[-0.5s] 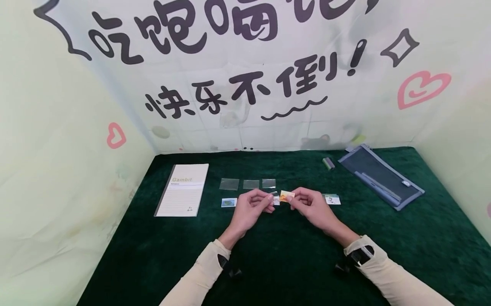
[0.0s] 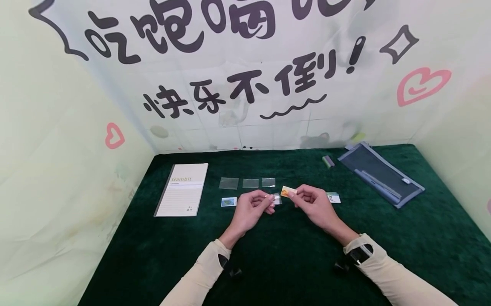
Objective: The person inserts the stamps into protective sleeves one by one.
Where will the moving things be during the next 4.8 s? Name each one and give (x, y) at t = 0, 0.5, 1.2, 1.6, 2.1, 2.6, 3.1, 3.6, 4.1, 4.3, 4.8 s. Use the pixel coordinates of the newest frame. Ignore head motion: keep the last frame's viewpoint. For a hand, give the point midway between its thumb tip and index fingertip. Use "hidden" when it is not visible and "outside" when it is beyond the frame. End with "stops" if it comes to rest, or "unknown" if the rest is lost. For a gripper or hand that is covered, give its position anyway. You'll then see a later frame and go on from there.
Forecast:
orange stamp: (288, 192) (289, 192) (287, 194) (286, 198) (285, 198) (283, 199) (282, 200) (282, 200) (283, 203) stops
right hand: (293, 196) (293, 196) (292, 198) (290, 202) (290, 204) stops

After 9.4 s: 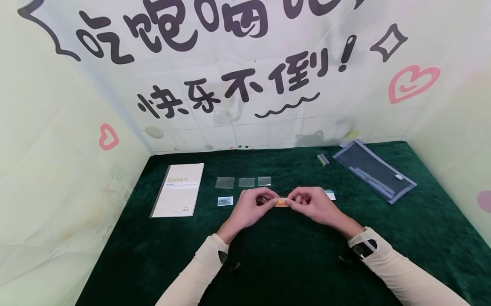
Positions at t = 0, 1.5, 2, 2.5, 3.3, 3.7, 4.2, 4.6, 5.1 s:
clear plastic sleeve: (282, 202) (283, 195) stops
white stamp with reddish picture: (270, 196) (270, 196) (270, 196) (270, 195) (276, 194) stops
clear plastic sleeve: (264, 181) (264, 181) (264, 181) (265, 180) (263, 192) (264, 197) stops
left hand: (280, 200) (278, 189) (268, 178) (266, 180) (266, 189) (267, 194) stops
right hand: (289, 202) (285, 192) (269, 197) (270, 195) (277, 195) stops

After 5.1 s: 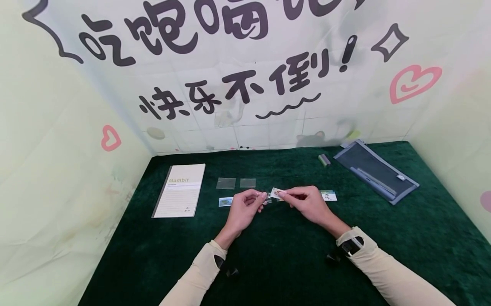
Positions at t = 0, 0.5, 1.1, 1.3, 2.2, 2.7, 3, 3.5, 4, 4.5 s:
white stamp with reddish picture: (278, 194) (278, 194) (276, 198) (277, 198) (276, 199) (276, 201) (276, 201) (274, 202) (273, 203) (275, 198)

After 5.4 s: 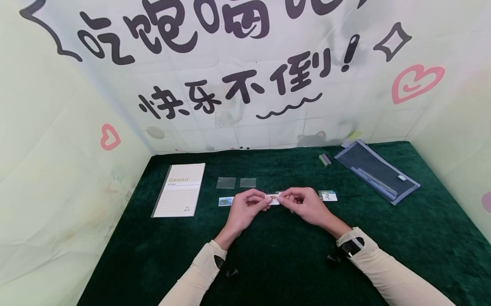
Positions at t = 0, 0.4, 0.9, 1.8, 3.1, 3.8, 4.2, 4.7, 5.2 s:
dark blue-grey stamp: hidden hidden hidden hidden (250, 199) (246, 201) (249, 197) (268, 183) (282, 193)
clear plastic sleeve: (248, 183) (248, 183) (248, 183) (248, 183) (248, 183) (248, 183) (248, 182) (249, 181) (262, 196)
left hand: (270, 199) (270, 199) (270, 200) (261, 193) (250, 183) (247, 179) (247, 180) (249, 181) (265, 194)
right hand: (281, 200) (280, 201) (280, 200) (272, 197) (259, 195) (248, 199) (251, 196) (271, 183) (285, 193)

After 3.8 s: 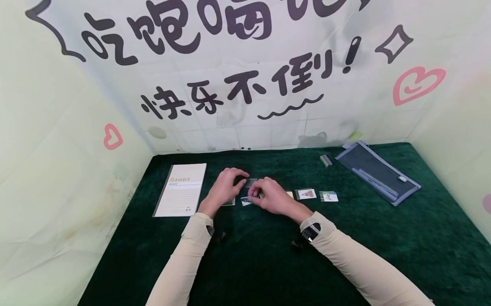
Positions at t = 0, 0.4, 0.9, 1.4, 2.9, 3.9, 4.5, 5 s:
dark blue-grey stamp: (247, 201) (250, 197) (270, 183) (284, 193) (284, 194) (283, 196) (281, 199) (280, 202)
clear plastic sleeve: (249, 183) (249, 182) (250, 181) (264, 196) (267, 197) stops
left hand: (248, 179) (249, 181) (250, 181) (267, 194) (268, 198) stops
right hand: (250, 199) (252, 197) (272, 183) (286, 194) (289, 197) (288, 198) (287, 201) (285, 204)

